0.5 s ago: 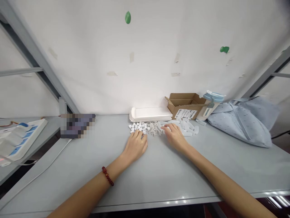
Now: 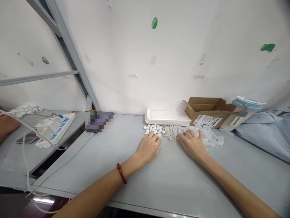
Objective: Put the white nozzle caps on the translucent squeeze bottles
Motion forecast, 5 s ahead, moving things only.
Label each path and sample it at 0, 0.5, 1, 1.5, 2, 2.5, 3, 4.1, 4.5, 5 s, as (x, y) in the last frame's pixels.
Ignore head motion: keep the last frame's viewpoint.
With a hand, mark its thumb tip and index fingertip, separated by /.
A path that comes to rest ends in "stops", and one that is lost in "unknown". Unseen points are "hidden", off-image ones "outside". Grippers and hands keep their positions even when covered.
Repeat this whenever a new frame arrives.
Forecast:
translucent squeeze bottle: hidden hidden (177, 138) (174, 139) (172, 140) (171, 142) (168, 144) (173, 142) (171, 144) (168, 152)
white nozzle cap with tether: hidden (149, 127) (145, 155) (152, 151) (152, 142) (152, 133) (165, 137) (171, 145) (170, 138) (166, 143)
left hand: (160, 144)/(161, 146) (149, 128)/(151, 128) (149, 148)/(151, 147) (154, 145)/(156, 138) (148, 136)/(144, 129) (155, 132)/(153, 133) (163, 139)/(165, 138) (162, 149)/(171, 152) (167, 150)/(172, 142) (162, 155)/(168, 146)
right hand: (182, 137)/(179, 137) (187, 136)/(182, 135) (181, 142)/(177, 142) (179, 144)/(174, 145) (177, 146)/(172, 146) (173, 144)/(171, 143) (170, 148)/(166, 143) (173, 146)/(171, 138) (172, 148)/(170, 140) (169, 156)/(165, 146)

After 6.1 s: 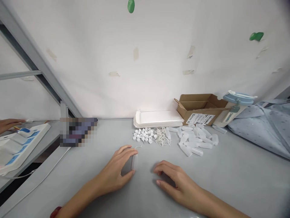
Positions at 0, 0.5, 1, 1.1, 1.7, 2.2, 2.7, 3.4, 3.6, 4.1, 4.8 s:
translucent squeeze bottle: hidden hidden hidden hidden hidden hidden hidden (171, 131) (168, 141) (156, 156) (159, 159)
white nozzle cap with tether: hidden hidden hidden hidden hidden hidden hidden (156, 124) (155, 123) (152, 145) (154, 152)
left hand: (130, 169)/(139, 154) (132, 170)/(140, 153) (130, 170)/(140, 152) (129, 170)/(140, 152) (130, 171)/(139, 152) (158, 143)/(162, 142) (160, 137)/(162, 141) (154, 122)/(156, 124) (153, 122)/(156, 124) (150, 144)/(153, 149) (152, 151)/(156, 156)
right hand: (160, 181)/(154, 176) (160, 182)/(154, 176) (160, 182)/(154, 176) (160, 181)/(155, 176) (162, 176)/(158, 174) (184, 141)/(178, 140) (174, 131)/(167, 133) (174, 133)/(167, 132) (168, 142)/(166, 140) (157, 163)/(154, 160) (160, 167)/(157, 166)

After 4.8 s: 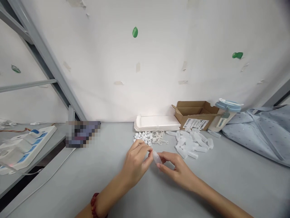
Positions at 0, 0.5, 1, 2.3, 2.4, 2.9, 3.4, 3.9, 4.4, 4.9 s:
translucent squeeze bottle: (157, 158) (160, 159) (159, 158) (152, 155) (147, 153) (136, 162) (139, 163) stops
white nozzle cap with tether: (152, 151) (156, 153) (157, 153) (151, 146) (147, 145) (137, 154) stops
left hand: (150, 151)/(154, 154) (154, 155)/(159, 155) (153, 155)/(160, 155) (153, 162)/(155, 149) (147, 161)/(150, 147) (139, 170)/(142, 157) (133, 171)/(139, 154) (132, 169)/(140, 156) (134, 170)/(141, 158) (134, 171)/(142, 158)
right hand: (158, 165)/(154, 164) (159, 162)/(155, 158) (161, 161)/(157, 147) (159, 157)/(157, 154) (160, 157)/(157, 153) (153, 173)/(147, 164) (144, 175)/(141, 156) (141, 172)/(139, 159) stops

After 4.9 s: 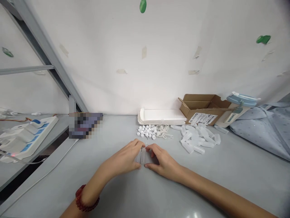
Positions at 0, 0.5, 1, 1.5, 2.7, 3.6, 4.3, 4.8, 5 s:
translucent squeeze bottle: hidden hidden hidden hidden hidden hidden (185, 141) (182, 144) (179, 145)
white nozzle cap with tether: hidden hidden hidden hidden hidden hidden hidden (153, 122) (152, 136)
left hand: (139, 164)/(147, 152) (144, 156)/(146, 148) (144, 166)/(150, 150) (142, 166)/(149, 149) (137, 164)/(145, 148) (146, 137)/(145, 134) (162, 119)/(164, 121) (155, 122)/(155, 124) (156, 134)/(154, 132)
right hand: (147, 166)/(145, 152) (166, 147)/(164, 141) (185, 136)/(185, 132) (187, 137)/(185, 132) (142, 167)/(141, 148) (179, 146)/(175, 142) (187, 145)/(183, 142) (186, 148)/(182, 145) (180, 149)/(178, 144)

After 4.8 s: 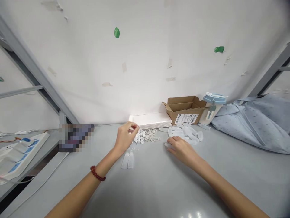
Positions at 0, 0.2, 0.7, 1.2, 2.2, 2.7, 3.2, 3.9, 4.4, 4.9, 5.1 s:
translucent squeeze bottle: (168, 145) (165, 146) (154, 155) (154, 160) (153, 157) (153, 159) (151, 159) (136, 159) (137, 162) stops
white nozzle cap with tether: (137, 128) (137, 141) (146, 153) (150, 156) (149, 153) (152, 149) (150, 150) (136, 149) (136, 153) stops
left hand: (139, 127)/(139, 129) (139, 138)/(139, 136) (152, 153)/(150, 154) (153, 157)/(154, 158) (151, 159)/(151, 157) (154, 166)/(157, 152) (151, 164)/(155, 152) (135, 167)/(138, 152) (131, 172)/(136, 152) stops
right hand: (171, 148)/(168, 146) (166, 150)/(163, 145) (155, 159)/(154, 152) (155, 161)/(152, 155) (153, 162)/(148, 161) (154, 156)/(149, 158) (152, 158)/(150, 150) (145, 174)/(140, 159) (138, 174)/(136, 153) stops

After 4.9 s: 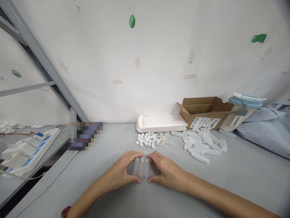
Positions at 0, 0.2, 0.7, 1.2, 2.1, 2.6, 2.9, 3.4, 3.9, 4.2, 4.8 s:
translucent squeeze bottle: hidden hidden hidden hidden hidden hidden (193, 148) (193, 148) (193, 148) (193, 148) (199, 155)
white nozzle cap with tether: hidden hidden hidden hidden hidden hidden hidden hidden hidden (160, 136) (153, 143)
left hand: (140, 181)/(145, 156) (141, 180)/(146, 157) (141, 179)/(145, 158) (141, 179)/(145, 158) (138, 180)/(142, 157) (142, 181)/(142, 155) (140, 179)/(142, 154) (144, 161)/(146, 148) (161, 143)/(161, 148) (161, 136)/(162, 139) (155, 140)/(153, 145)
right hand: (150, 183)/(146, 162) (150, 183)/(145, 161) (150, 181)/(144, 160) (151, 180)/(145, 161) (149, 180)/(145, 160) (148, 179)/(145, 158) (151, 171)/(149, 155) (187, 141)/(185, 141) (196, 147)/(192, 145) (201, 155)/(198, 153) (210, 158)/(204, 158)

